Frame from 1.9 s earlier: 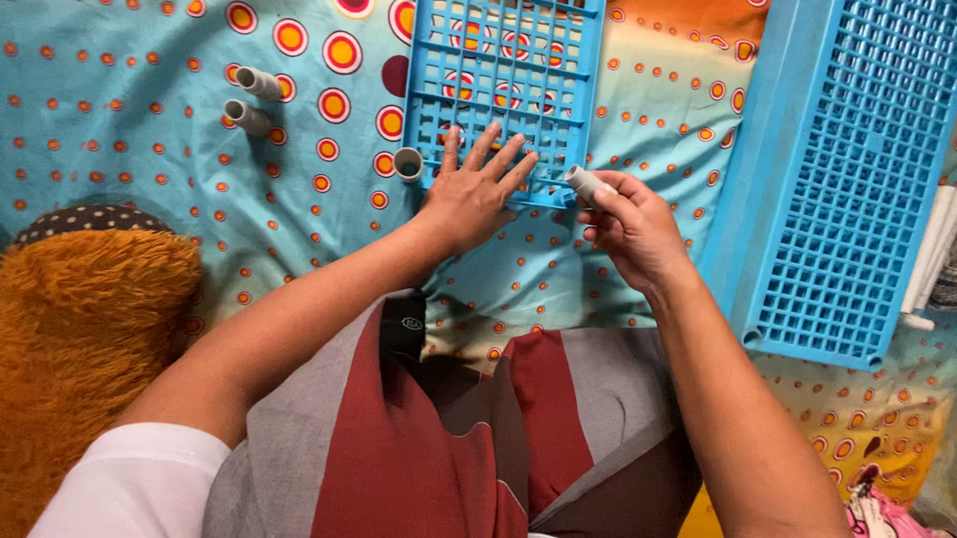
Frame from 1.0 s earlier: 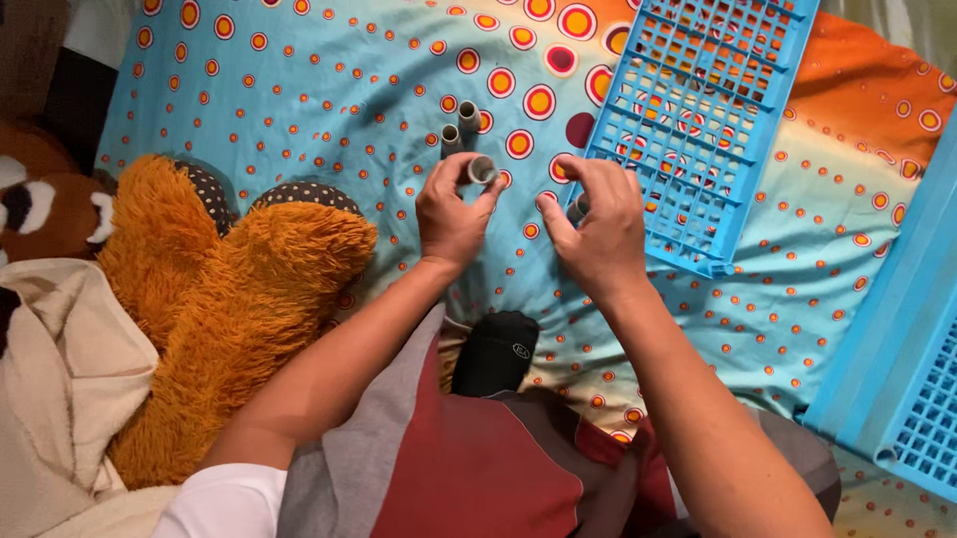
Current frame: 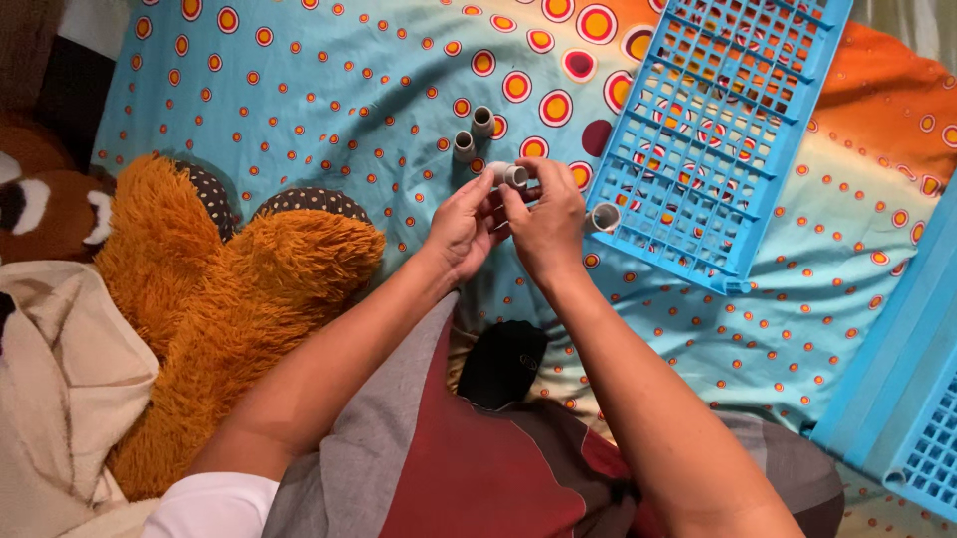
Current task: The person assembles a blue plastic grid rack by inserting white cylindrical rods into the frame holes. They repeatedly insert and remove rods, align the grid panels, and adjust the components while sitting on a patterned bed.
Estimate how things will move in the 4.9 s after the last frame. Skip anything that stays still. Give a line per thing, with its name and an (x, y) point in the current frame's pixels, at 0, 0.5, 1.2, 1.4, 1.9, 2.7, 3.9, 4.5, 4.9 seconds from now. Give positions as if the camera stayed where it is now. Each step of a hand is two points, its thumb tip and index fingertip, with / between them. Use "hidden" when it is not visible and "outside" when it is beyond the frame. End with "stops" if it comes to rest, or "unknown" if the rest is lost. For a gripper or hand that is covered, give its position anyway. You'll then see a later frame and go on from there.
short white tube connector: (508, 175) (498, 143) stops
short white tube connector: (603, 218) (603, 218) (628, 262) (629, 264) (625, 266) (593, 228) (510, 185) stops
blue plastic grid panel: (721, 120) (721, 120) (721, 120) (721, 120) (721, 120) (721, 120) (749, 110) (857, 129) (819, 160)
left hand: (484, 174)/(505, 172) (497, 196)/(509, 193) (600, 275)/(623, 219) (608, 287)/(629, 247) (605, 276)/(628, 251) (564, 243)/(565, 205) (541, 244)/(516, 228) (678, 284)/(666, 240) (658, 283)/(662, 245)
right hand: (507, 185)/(522, 162) (491, 161)/(510, 118) (606, 273)/(630, 246) (623, 281)/(637, 242) (620, 277)/(627, 248) (593, 238)/(601, 215) (677, 282)/(683, 266) (770, 337)/(777, 312) (716, 333)/(714, 316)

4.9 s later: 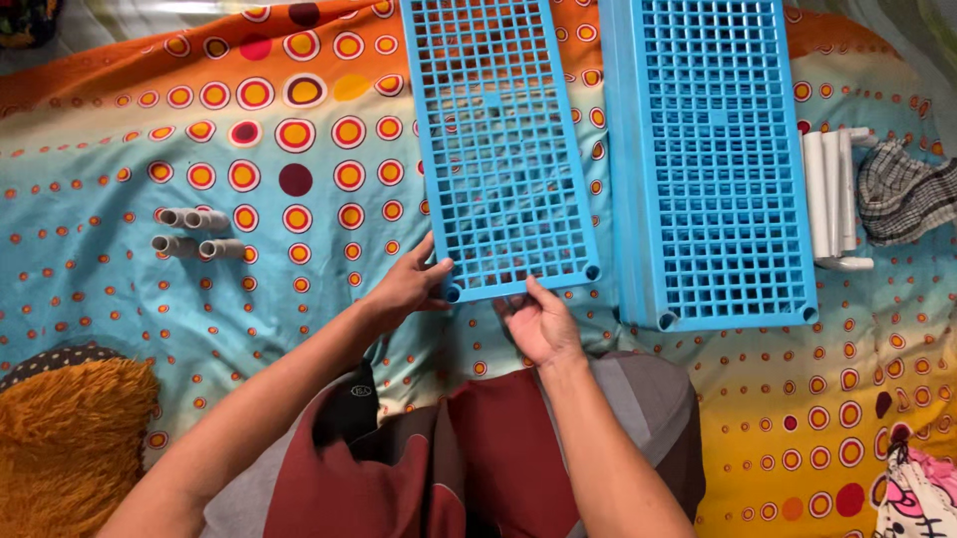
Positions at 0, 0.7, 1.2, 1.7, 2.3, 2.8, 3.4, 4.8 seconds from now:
blue plastic grid panel: (718, 120) (718, 120) (718, 120) (718, 116) (746, 106) (575, 82) (516, 83) (499, 88)
left hand: (448, 262)/(446, 229) (437, 258)/(406, 208) (640, 230)/(600, 206) (673, 293)/(622, 247) (700, 302)/(651, 236) (540, 261)/(505, 231) (471, 247)/(442, 214) (446, 258)/(430, 242)
right hand: (529, 278)/(523, 264) (528, 283)/(516, 291) (807, 247)/(821, 243) (771, 264)/(787, 270) (791, 268)/(798, 260) (670, 227)/(680, 221) (597, 222)/(612, 218) (586, 243)/(589, 237)

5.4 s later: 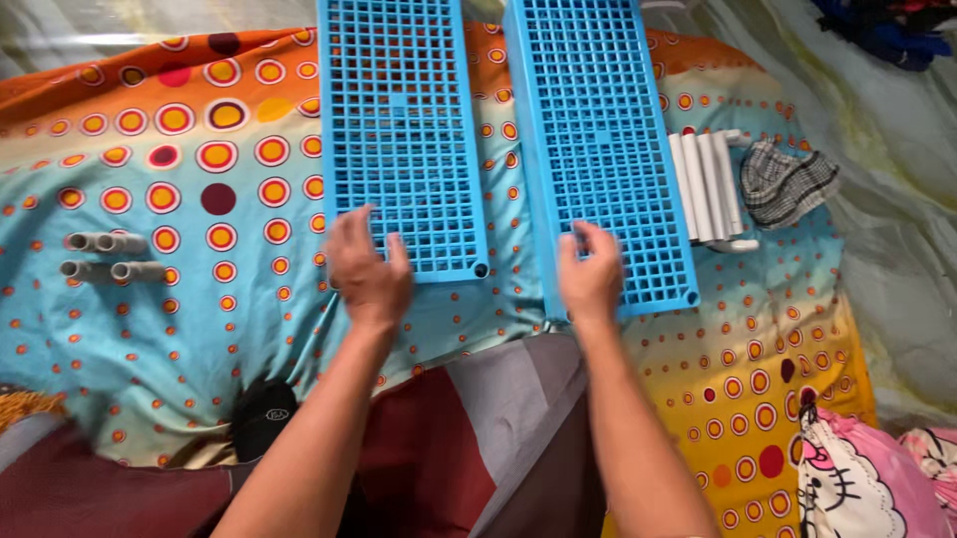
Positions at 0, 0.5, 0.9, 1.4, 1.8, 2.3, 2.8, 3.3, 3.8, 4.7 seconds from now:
blue plastic grid panel: (603, 138) (595, 135) (608, 125) (621, 110) (525, 107) (412, 87) (403, 85) (394, 93) (389, 92) (400, 91)
left hand: (391, 239)/(366, 209) (568, 283)/(543, 257) (580, 276)/(556, 248) (581, 285)/(552, 243) (504, 278)/(475, 244) (372, 237)/(362, 215) (360, 232)/(344, 212) (354, 238)/(339, 218) (345, 245)/(337, 222) (406, 218)/(396, 193)
right hand: (566, 242)/(578, 229) (670, 271)/(683, 275) (698, 252)/(689, 271) (706, 257)/(693, 270) (633, 235)/(627, 246) (516, 210)/(523, 227) (503, 208)/(507, 227) (501, 225)/(499, 233) (493, 234)/(493, 226) (550, 237)/(560, 225)

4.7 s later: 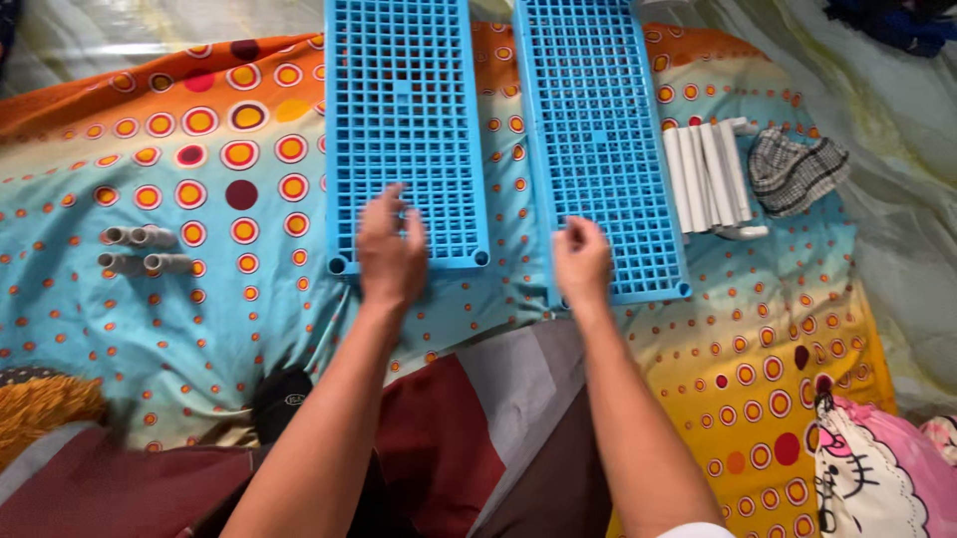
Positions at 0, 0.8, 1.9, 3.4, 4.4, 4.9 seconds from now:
blue plastic grid panel: (600, 138) (592, 126) (452, 69) (394, 80) stops
long white rod: hidden hidden (621, 191) hidden (739, 260) (708, 277)
left hand: (410, 218)/(400, 193) (561, 270)/(542, 252) (418, 240)/(390, 206) (338, 230)/(304, 202) (554, 264)/(532, 230) (551, 272)/(535, 252)
right hand: (558, 234)/(568, 222) (677, 252)/(682, 260) (564, 205)/(556, 215) (497, 231)/(506, 224) (711, 283)/(719, 284) (674, 260)/(682, 265)

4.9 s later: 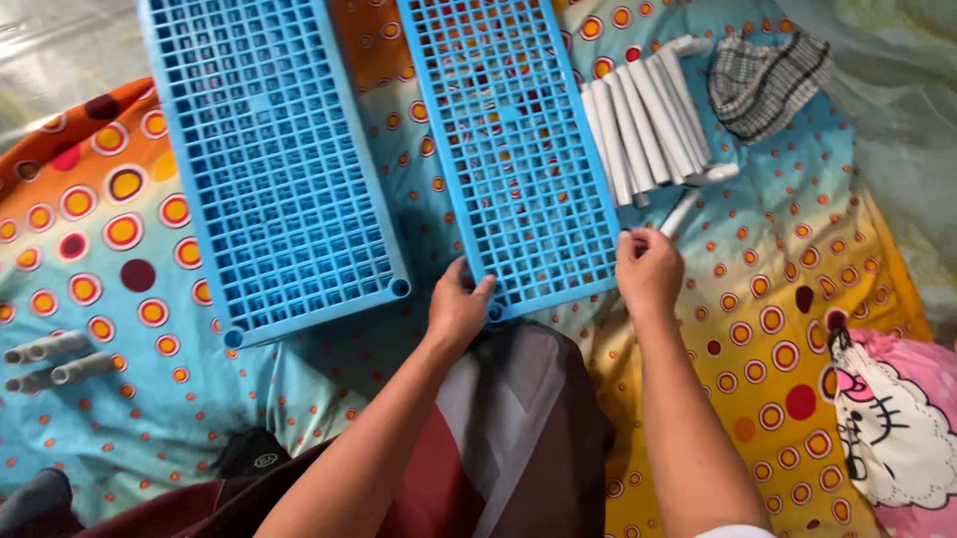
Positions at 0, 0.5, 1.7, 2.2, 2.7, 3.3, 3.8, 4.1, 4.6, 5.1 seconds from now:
blue plastic grid panel: (260, 103) (260, 103) (260, 103) (263, 91) (280, 17) (173, 43) stops
blue plastic grid panel: (507, 114) (483, 106) (85, 144) (92, 129) (177, 161) (179, 188) (147, 199) (154, 188) (148, 195) (143, 198)
left hand: (491, 278)/(473, 259) (483, 300)/(453, 276) (60, 260)/(85, 257) (93, 285)/(118, 291) (172, 305)/(189, 295) (195, 324)/(201, 304) (167, 315)/(178, 296) (178, 310)/(196, 291) (221, 367)/(225, 350) (227, 372)/(217, 342)
right hand: (627, 233)/(639, 236) (597, 231)/(597, 256) (382, 302)/(378, 323) (428, 237)/(417, 245) (449, 149)/(437, 157) (356, 256)/(373, 242) (316, 282)/(335, 259) (327, 265)/(326, 268) (336, 294)/(332, 284) (329, 313)/(340, 279)

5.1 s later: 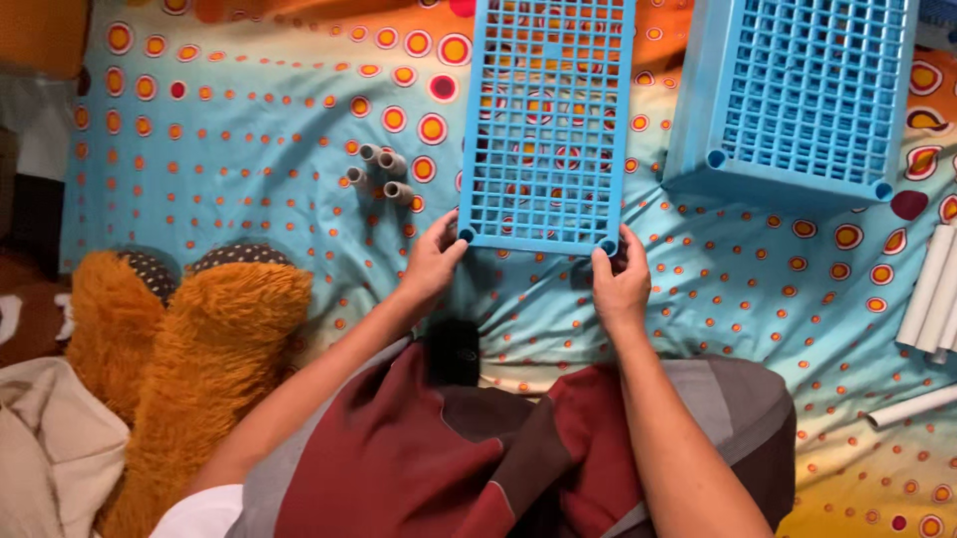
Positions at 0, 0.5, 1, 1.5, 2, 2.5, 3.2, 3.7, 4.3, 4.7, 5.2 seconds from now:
short white tube connector: (398, 193) (398, 193) (398, 193) (398, 193) (398, 193) (398, 193) (475, 208) (526, 246) (512, 262) (518, 251) (512, 271)
blue plastic grid panel: (552, 57) (540, 51) (550, 17) (569, 67) (528, 98) (520, 98) (515, 110) stops
left hand: (465, 240)/(461, 208) (460, 230)/(449, 202) (542, 231)/(523, 174) (502, 264)/(485, 213) (464, 248)/(457, 224) (430, 213)/(398, 201) (461, 217)/(461, 200) (492, 260)/(494, 228) (498, 274)/(507, 255) (501, 273)/(504, 252) (511, 289)/(518, 259)
right hand: (598, 247)/(618, 222) (579, 249)/(621, 217) (594, 191)/(585, 169) (612, 242)/(602, 190) (610, 232)/(602, 209) (623, 213)/(635, 201) (589, 221)/(581, 226) (549, 247)/(533, 239) (500, 278)/(512, 249) (523, 264)/(532, 232) (531, 271)/(505, 264)

